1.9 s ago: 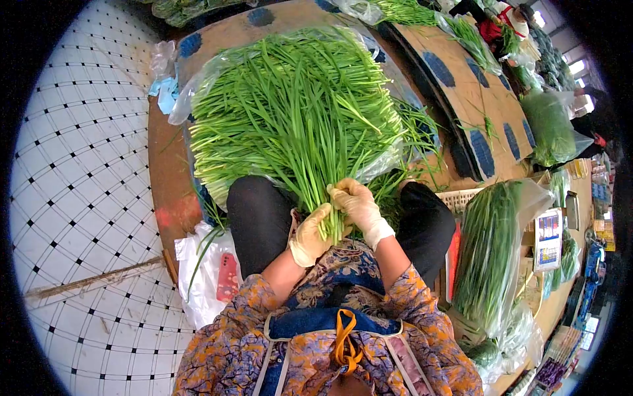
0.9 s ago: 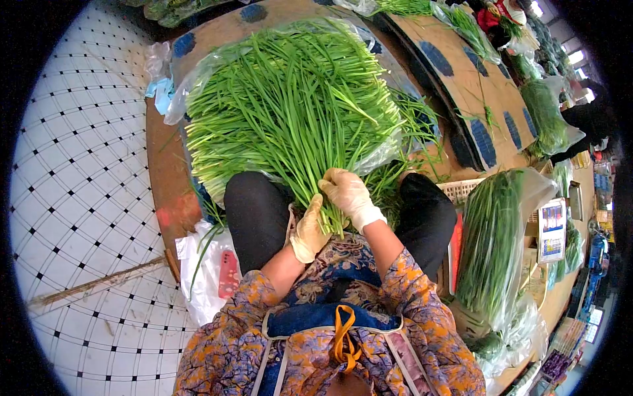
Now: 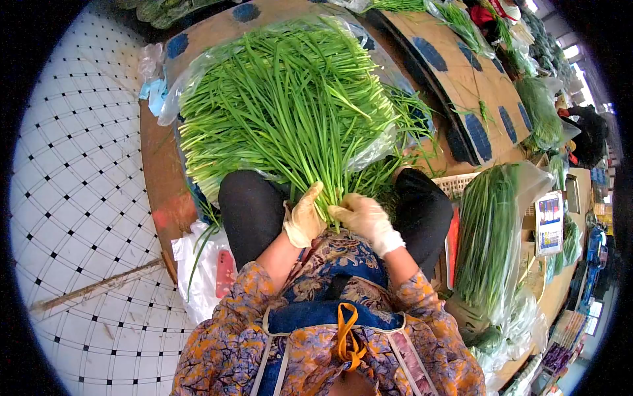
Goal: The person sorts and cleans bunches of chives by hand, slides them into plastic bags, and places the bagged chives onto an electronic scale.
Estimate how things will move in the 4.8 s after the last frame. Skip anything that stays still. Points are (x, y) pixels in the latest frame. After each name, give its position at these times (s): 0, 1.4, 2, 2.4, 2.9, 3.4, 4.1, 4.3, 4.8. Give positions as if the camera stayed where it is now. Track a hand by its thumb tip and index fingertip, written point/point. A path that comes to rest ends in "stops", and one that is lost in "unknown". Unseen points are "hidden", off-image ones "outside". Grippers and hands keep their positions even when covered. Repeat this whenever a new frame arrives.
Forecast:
bunch of green chives: (312, 153) (325, 141) (318, 146) (317, 149) (316, 152) (315, 151) stops
left hand: (315, 185)/(334, 185) (328, 200)/(332, 194) (330, 210)/(335, 195) (320, 201)/(333, 190) (311, 195)/(335, 192) (329, 209)/(337, 203) (325, 204)/(337, 202) (322, 197)/(336, 197) (296, 191)/(324, 183)
right hand: (338, 207)/(348, 200) (330, 183)/(328, 171) (341, 187)/(349, 176) (346, 183)/(342, 182) (344, 192)/(336, 192) (334, 180)/(349, 174) (347, 227)/(349, 227) (388, 201)/(389, 196) (336, 188)/(332, 170)

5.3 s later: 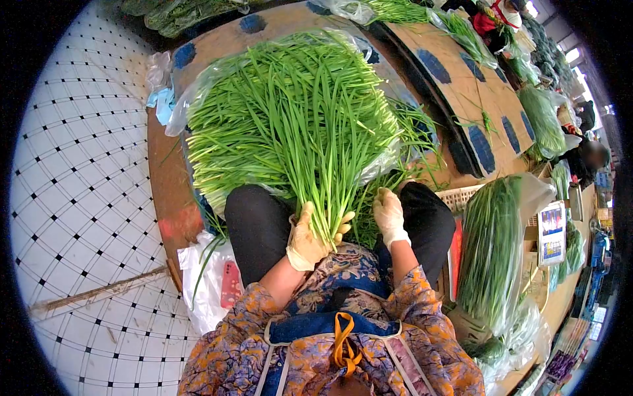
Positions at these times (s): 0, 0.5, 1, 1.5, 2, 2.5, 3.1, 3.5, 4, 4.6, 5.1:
bunch of green chives: (320, 168) (381, 161) (479, 161) (557, 182) (515, 235) hidden hidden hidden hidden hidden hidden
bunch of green chives: hidden hidden hidden hidden hidden hidden (319, 131) (350, 118) (291, 162) (311, 168) (308, 164)
left hand: (306, 203)/(342, 204) (350, 232)/(349, 206) (378, 232)/(380, 205) (536, 190)/(550, 200) (536, 186)/(538, 180) (428, 236)/(435, 224) (317, 186)/(325, 183) (324, 207)/(335, 217) (327, 193)/(339, 188) (337, 204)/(338, 194) (329, 200)/(334, 193)
right hand: (373, 198)/(377, 187) (349, 204)/(352, 187) (466, 208)/(447, 194) (533, 259)/(549, 242) (506, 283)/(524, 274) (501, 247)/(507, 234) (347, 167)/(348, 159) (388, 158)/(391, 143) (344, 195)/(341, 195) (348, 190)/(354, 184) (339, 189)/(342, 194)

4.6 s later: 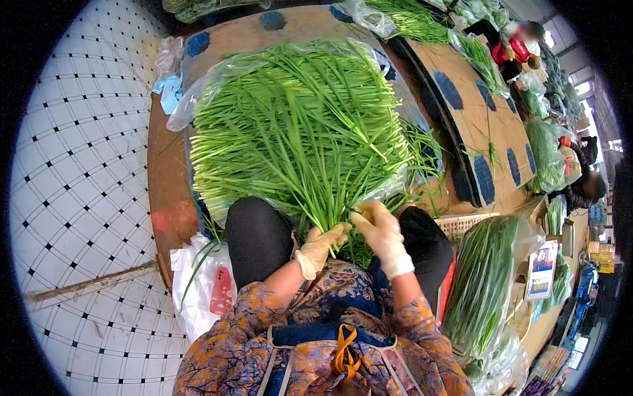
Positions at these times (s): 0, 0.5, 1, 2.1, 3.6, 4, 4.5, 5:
bunch of green chives: (318, 188) (317, 184) (314, 176) (299, 172) (309, 181) (333, 169) (377, 188) (352, 200)
left hand: (340, 228)/(342, 217) (334, 223)/(339, 216) (334, 226)/(340, 220) (327, 207)/(333, 201) (333, 227)/(338, 223) (348, 247)/(338, 224) (362, 274)/(353, 251) (348, 254)/(351, 247)
right hand: (355, 218)/(361, 211) (345, 214)/(348, 220) (359, 209)/(361, 216) (385, 196)/(393, 192) (374, 218)/(370, 218) (334, 229)/(345, 210) (363, 231)/(351, 218) (378, 230)/(377, 229)

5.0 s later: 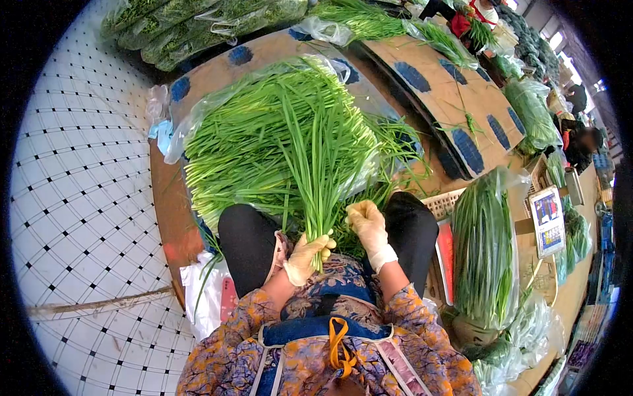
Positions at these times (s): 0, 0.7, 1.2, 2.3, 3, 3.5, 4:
bunch of green chives: (318, 188) (308, 184) (353, 168) (304, 192) (312, 171) (529, 181) (508, 229)
left hand: (325, 237)/(329, 232) (318, 228)/(319, 225) (335, 240)/(326, 216) (318, 236)/(326, 236) (351, 247)/(344, 229) (494, 204)/(497, 201) (515, 181)/(516, 179)
right hand: (347, 210)/(349, 210) (370, 208)/(364, 207) (326, 205)/(330, 196) (321, 222)/(324, 225) (314, 220)/(328, 195) (512, 250)/(544, 221) (504, 280)/(516, 270)

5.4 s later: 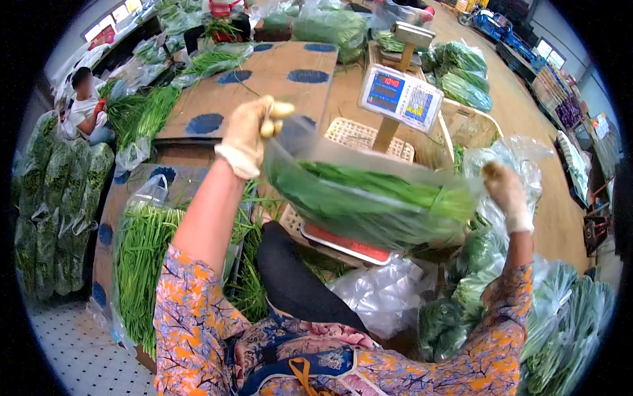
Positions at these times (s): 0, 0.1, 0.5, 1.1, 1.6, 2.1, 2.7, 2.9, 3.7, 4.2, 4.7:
bunch of green chives: hidden hidden hidden hidden hidden hidden hidden hidden (129, 267) (147, 302) (175, 318)
left hand: (267, 94)/(279, 102) (264, 89)/(275, 95) (266, 94)/(273, 102) (282, 122)/(280, 134) (162, 239)/(159, 233) (190, 366)/(172, 358) (189, 371)/(169, 357) (190, 372)/(170, 359) (175, 290)/(175, 276) (167, 307)/(171, 295) (188, 339)/(195, 321)
right hand: (486, 178)/(484, 171) (495, 172)/(494, 164) (493, 172)/(485, 165) (482, 184)/(482, 173) (312, 269)/(298, 247) (220, 334)/(206, 324) (191, 288)/(180, 281) (168, 235)/(150, 223) (138, 233)/(135, 226) (193, 321)/(173, 299) (194, 314)/(208, 314)

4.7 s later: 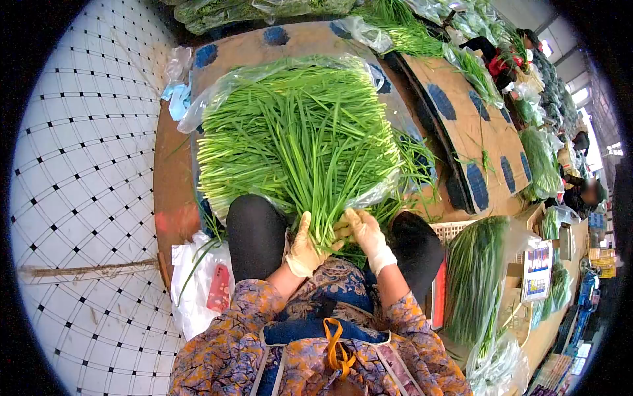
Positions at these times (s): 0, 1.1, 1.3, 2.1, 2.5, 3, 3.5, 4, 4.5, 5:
bunch of green chives: (316, 183) (316, 175) (314, 177) (313, 178) (313, 174) (311, 174) (310, 175) (313, 174) (309, 171) (314, 179)
left hand: (306, 212)/(336, 212) (325, 224)/(331, 223) (325, 222)/(331, 222) (323, 217)/(333, 215) (325, 221)/(326, 220) (329, 219)/(335, 218) (334, 226)/(330, 218) (327, 215)/(336, 213) (321, 212)/(328, 208) (318, 211)/(336, 211)
right hand: (347, 210)/(342, 219) (335, 211)/(339, 217) (339, 223)/(340, 225) (345, 240)/(343, 244) (316, 223)/(333, 223) (342, 234)/(341, 233) (364, 229)/(360, 229) (340, 207)/(339, 212) (324, 209)/(333, 209) (354, 220)/(353, 224)

